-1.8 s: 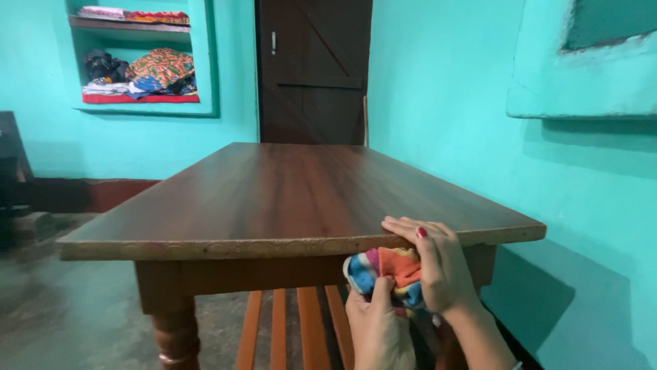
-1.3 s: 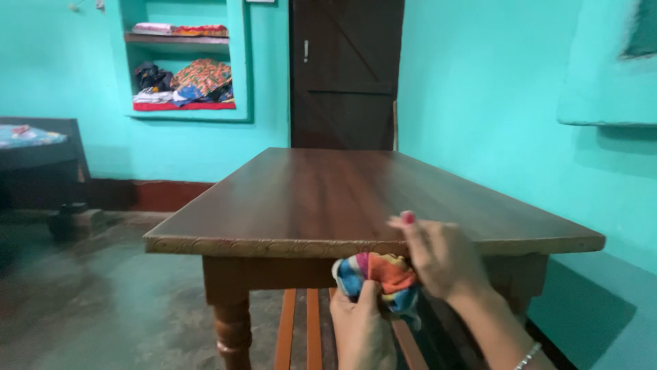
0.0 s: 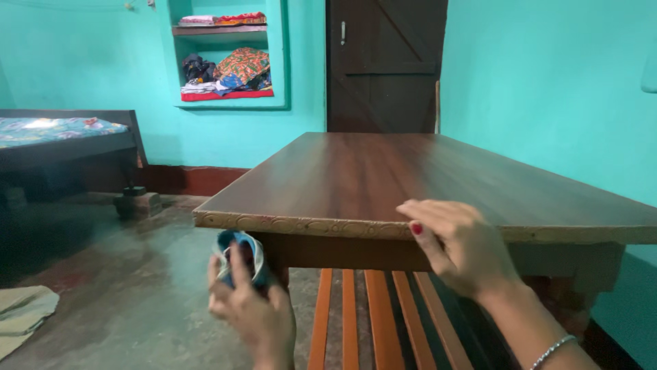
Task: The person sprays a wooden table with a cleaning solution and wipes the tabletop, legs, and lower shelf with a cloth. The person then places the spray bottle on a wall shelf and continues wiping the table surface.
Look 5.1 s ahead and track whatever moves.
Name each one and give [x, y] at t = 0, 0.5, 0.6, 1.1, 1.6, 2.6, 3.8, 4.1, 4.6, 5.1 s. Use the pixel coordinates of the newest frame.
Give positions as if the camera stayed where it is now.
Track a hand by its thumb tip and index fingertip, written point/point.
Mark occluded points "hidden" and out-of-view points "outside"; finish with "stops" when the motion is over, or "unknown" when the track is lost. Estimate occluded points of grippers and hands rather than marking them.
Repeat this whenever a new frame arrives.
multicolored striped cloth: [240, 258] [307, 252] [315, 252] [295, 265] [352, 267] [337, 276] [421, 307] [369, 283] [491, 283] [426, 267]
left hand: [268, 290]/[236, 246] [333, 276]/[308, 249] [358, 265]/[318, 248] [328, 283]/[296, 255] [380, 302]/[350, 260] [365, 289]/[340, 269] [431, 323]/[420, 293] [369, 275]/[361, 265] [491, 278]/[463, 273] [464, 307]/[427, 262]
right hand: [418, 219]/[405, 215] [445, 223]/[435, 207] [449, 223]/[436, 207] [496, 229]/[479, 210] [561, 226]/[527, 212] [606, 228]/[561, 216] [635, 231]/[587, 216] [624, 227]/[581, 218] [617, 234]/[582, 213] [644, 238]/[594, 213]

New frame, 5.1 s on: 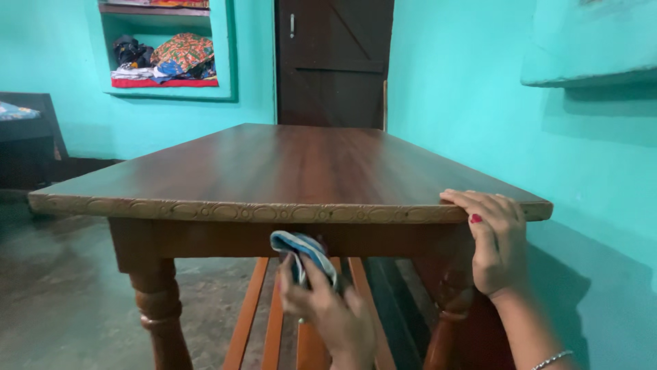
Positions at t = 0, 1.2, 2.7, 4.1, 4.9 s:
multicolored striped cloth: [305, 257] [452, 259] [385, 295] [445, 302] [512, 326]
left hand: [341, 296]/[304, 252] [479, 315]/[489, 299] [395, 309]/[404, 314] [462, 326]/[452, 306] [460, 305]/[463, 297]
right hand: [477, 217]/[446, 197] [541, 233]/[486, 203] [506, 319]/[468, 317] [484, 317]/[457, 306] [532, 322]/[542, 302]

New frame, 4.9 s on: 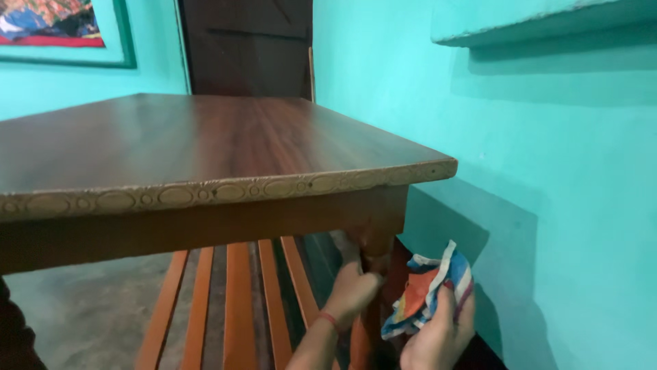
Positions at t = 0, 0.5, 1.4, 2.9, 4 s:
multicolored striped cloth: [428, 291] [414, 223] [392, 259] [377, 259] [370, 270]
left hand: [382, 274]/[386, 264] [375, 278]/[378, 271] [373, 300]/[376, 295] [382, 317]/[370, 286] [380, 312]/[374, 289]
right hand: [446, 285]/[456, 264] [440, 216]/[456, 202] [415, 234]/[398, 240] [360, 269]/[385, 255] [351, 264]/[377, 256]

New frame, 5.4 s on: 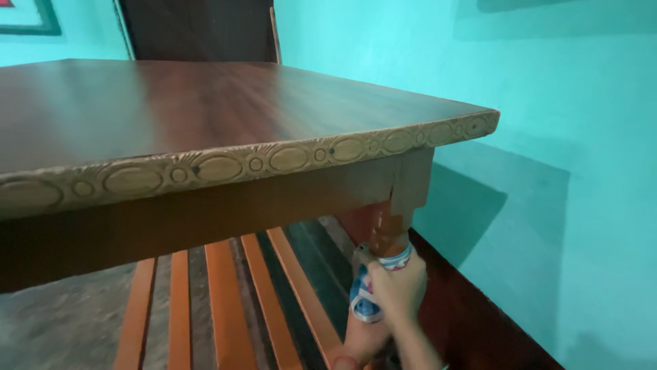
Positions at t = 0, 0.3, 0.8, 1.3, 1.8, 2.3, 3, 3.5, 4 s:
multicolored striped cloth: [378, 277] [394, 293] [381, 292] [383, 317] [394, 301] [395, 276] [387, 290] [381, 310] [381, 339]
left hand: [399, 315]/[385, 289] [399, 308]/[383, 276] [401, 328]/[394, 299] [363, 355]/[359, 309] [344, 289]/[342, 290] [369, 270]/[387, 272] [368, 283]/[376, 276] [358, 301]/[368, 285] [358, 329]/[368, 320]
right hand: [367, 259]/[379, 249] [380, 270]/[374, 261] [374, 279]/[390, 268] [366, 303]/[386, 302] [418, 296]/[422, 286] [410, 267]/[387, 278] [395, 292]/[394, 293] [397, 304]/[381, 318] [396, 339]/[381, 343]

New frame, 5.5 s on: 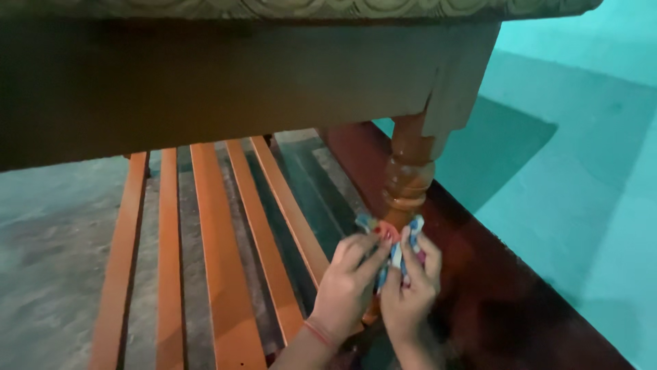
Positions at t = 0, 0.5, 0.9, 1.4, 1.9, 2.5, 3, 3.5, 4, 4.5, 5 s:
multicolored striped cloth: [393, 247] [368, 302] [384, 330] [414, 298] [409, 285] [393, 243] [398, 245] [394, 284] [424, 268] [394, 268] [378, 324]
left hand: [377, 271]/[389, 243] [353, 326]/[369, 304] [379, 342]/[385, 323] [392, 287]/[385, 275] [394, 294]/[393, 264] [352, 280]/[362, 246] [342, 288]/[364, 248] [347, 288]/[368, 251] [348, 289]/[367, 252] [348, 289]/[367, 249] [354, 290]/[369, 247]
right hand: [399, 259]/[403, 233] [377, 319]/[380, 299] [395, 320]/[391, 314] [402, 312]/[424, 281] [402, 315]/[432, 259] [383, 255]/[378, 227] [390, 250]/[388, 234] [382, 293]/[382, 280] [424, 258]/[444, 243] [417, 242]/[400, 243] [401, 304]/[393, 307]

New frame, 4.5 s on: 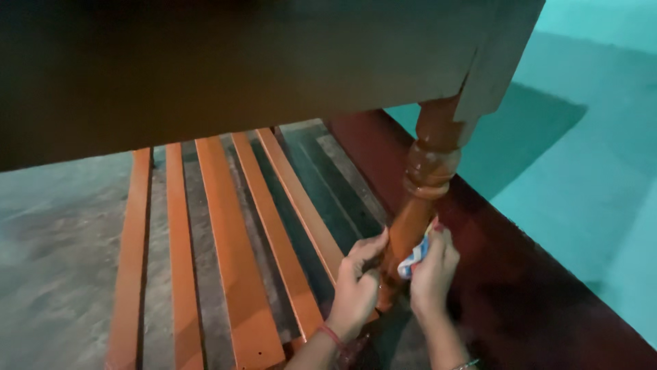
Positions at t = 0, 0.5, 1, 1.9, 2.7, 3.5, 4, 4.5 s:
multicolored striped cloth: [417, 254] [396, 309] [402, 283] [396, 252] [384, 226] [374, 279] [386, 293] [384, 309]
left hand: [371, 275]/[388, 235] [377, 276]/[391, 233] [407, 308]/[387, 265] [410, 284]/[415, 251] [374, 225]/[389, 218] [368, 273]/[370, 265] [393, 302]/[369, 268] [400, 300]/[397, 276]
right hand: [441, 228]/[422, 229] [418, 290]/[410, 293] [479, 284]/[433, 253] [470, 197]/[407, 191] [480, 207]/[413, 189] [452, 207]/[412, 192] [445, 204]/[412, 184] [443, 210]/[412, 193]

